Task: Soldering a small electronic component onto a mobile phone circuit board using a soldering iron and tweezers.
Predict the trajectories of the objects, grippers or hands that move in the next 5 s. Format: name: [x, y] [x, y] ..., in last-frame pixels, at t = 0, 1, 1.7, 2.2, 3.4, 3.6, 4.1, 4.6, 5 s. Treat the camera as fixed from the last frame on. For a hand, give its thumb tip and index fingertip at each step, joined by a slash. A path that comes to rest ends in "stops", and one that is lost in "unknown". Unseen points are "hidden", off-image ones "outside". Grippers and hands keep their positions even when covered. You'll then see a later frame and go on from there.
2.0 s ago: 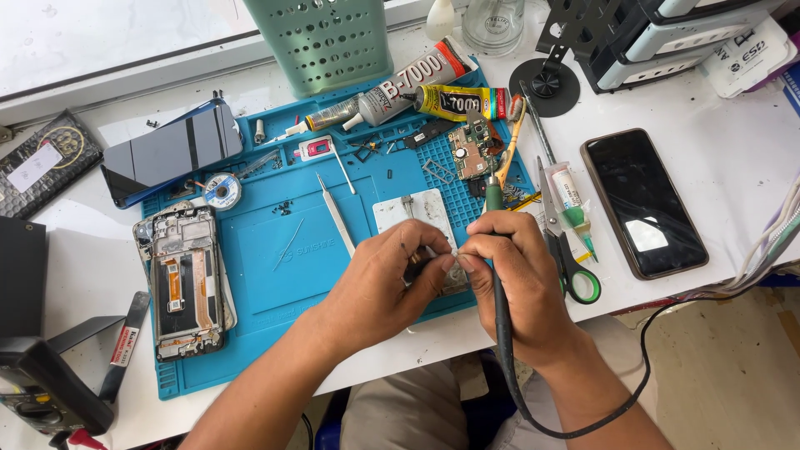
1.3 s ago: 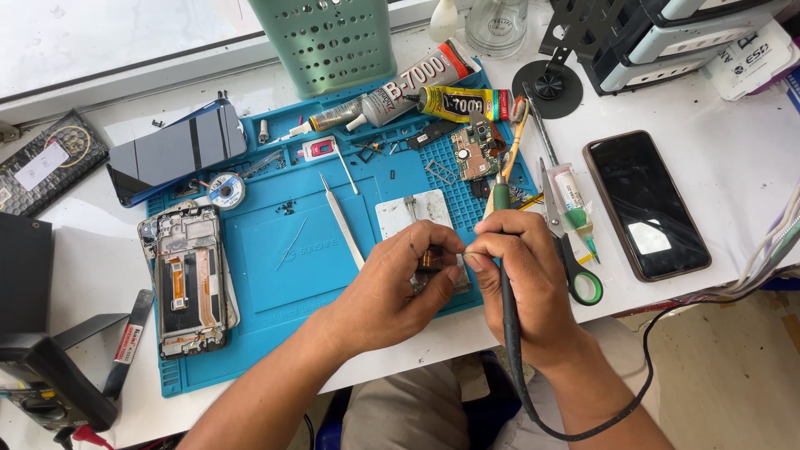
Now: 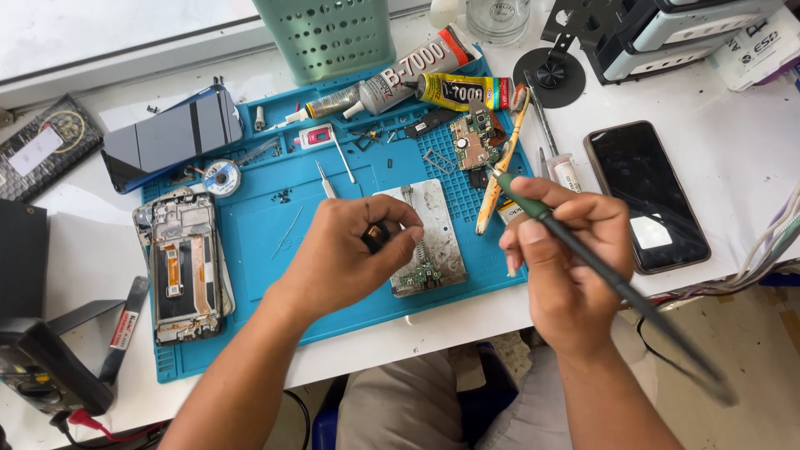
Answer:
green and black soldering iron: [578, 247] [545, 290] [540, 287] stops
left hand: [422, 234]/[420, 237] [404, 259]/[401, 262] [410, 257]/[403, 267] [403, 256]/[396, 274] [409, 257]/[402, 272] stops
right hand: [531, 226]/[563, 221] [510, 283]/[547, 274] [504, 283]/[541, 274] [502, 283]/[543, 276] [496, 284]/[536, 274] stops

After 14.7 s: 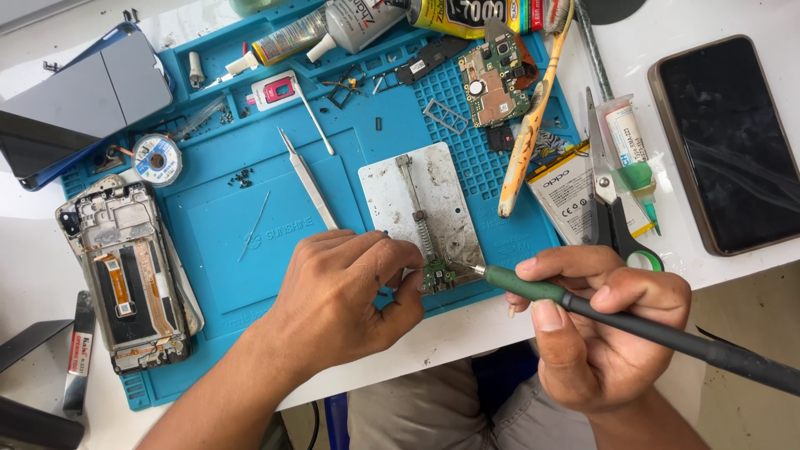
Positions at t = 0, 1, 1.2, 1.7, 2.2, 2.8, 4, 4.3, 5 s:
green and black soldering iron: [612, 319] [627, 314] [643, 300] [676, 272] [681, 280] [621, 329] [580, 317] stops
left hand: [410, 268]/[415, 267] [409, 267]/[404, 263] [409, 267]/[405, 266] [421, 297]/[408, 288] [404, 266]/[396, 273] [405, 275]/[399, 279] [407, 270]/[405, 284] [409, 267]/[408, 278] [414, 254]/[409, 271]
right hand: [547, 305]/[609, 295] [562, 301]/[627, 294] [593, 299]/[657, 284] [641, 282]/[673, 257] [675, 291]/[714, 264] [590, 320]/[649, 311] [542, 299]/[609, 305] [542, 297]/[610, 306] [545, 292]/[610, 302]

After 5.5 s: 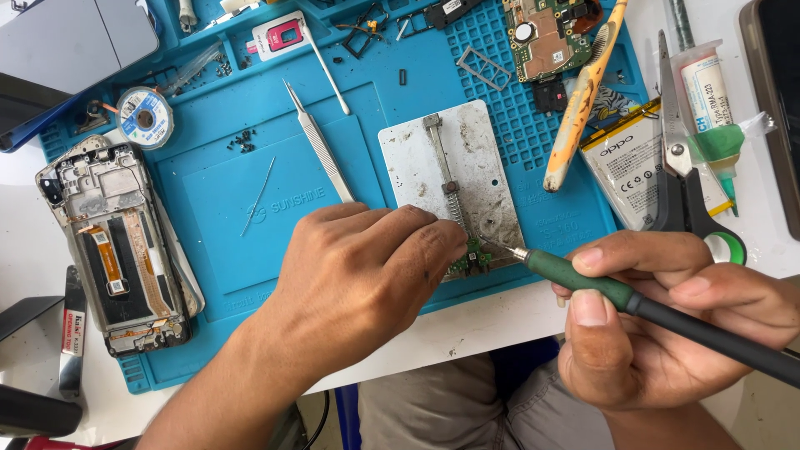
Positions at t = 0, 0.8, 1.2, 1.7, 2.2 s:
green and black soldering iron: [660, 314] [659, 322] [666, 329] [702, 342] [708, 342]
left hand: [455, 240]/[449, 242] [451, 227]/[446, 243] [445, 237]/[441, 253] [460, 253]/[439, 254] [431, 279]/[440, 241]
right hand: [607, 285]/[694, 297] [600, 291]/[687, 297] [588, 301]/[669, 298] [596, 304]/[670, 302] [602, 306]/[682, 302]

